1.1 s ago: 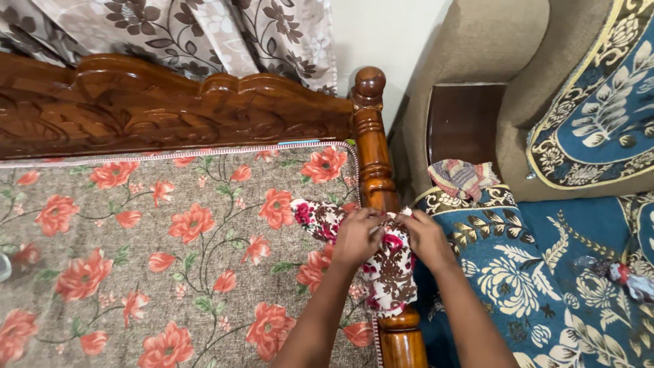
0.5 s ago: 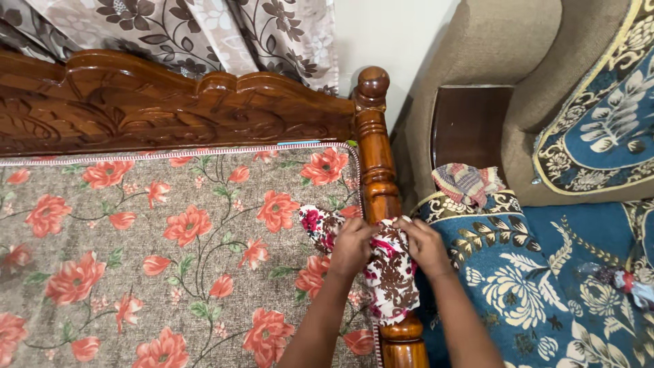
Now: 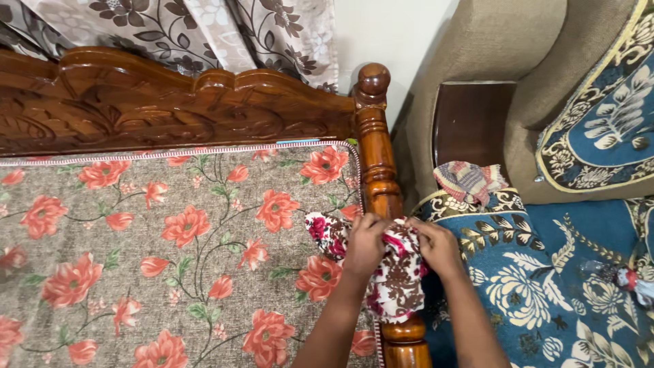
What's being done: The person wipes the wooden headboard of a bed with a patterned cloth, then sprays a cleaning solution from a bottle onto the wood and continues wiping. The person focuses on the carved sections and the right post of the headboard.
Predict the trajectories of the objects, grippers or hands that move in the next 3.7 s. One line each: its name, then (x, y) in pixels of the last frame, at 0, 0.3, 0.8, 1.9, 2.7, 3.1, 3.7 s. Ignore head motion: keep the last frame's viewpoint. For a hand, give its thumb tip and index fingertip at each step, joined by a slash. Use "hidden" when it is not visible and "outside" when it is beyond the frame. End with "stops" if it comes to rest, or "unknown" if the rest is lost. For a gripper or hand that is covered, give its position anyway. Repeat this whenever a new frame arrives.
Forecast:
white cloth with pink and brown floral print: (388, 264) (391, 263) (389, 278) (379, 280) (390, 312) (397, 308) (386, 303)
left hand: (377, 231)/(392, 222) (372, 232)/(389, 225) (374, 250)/(382, 245) (376, 254)/(362, 262) (414, 277)/(386, 274) (413, 270)/(377, 260) (376, 260)/(384, 257)
right hand: (423, 233)/(413, 221) (416, 230)/(408, 218) (417, 252)/(408, 243) (388, 256)/(413, 246) (387, 289)/(414, 267) (391, 289)/(420, 256) (377, 287)/(376, 262)

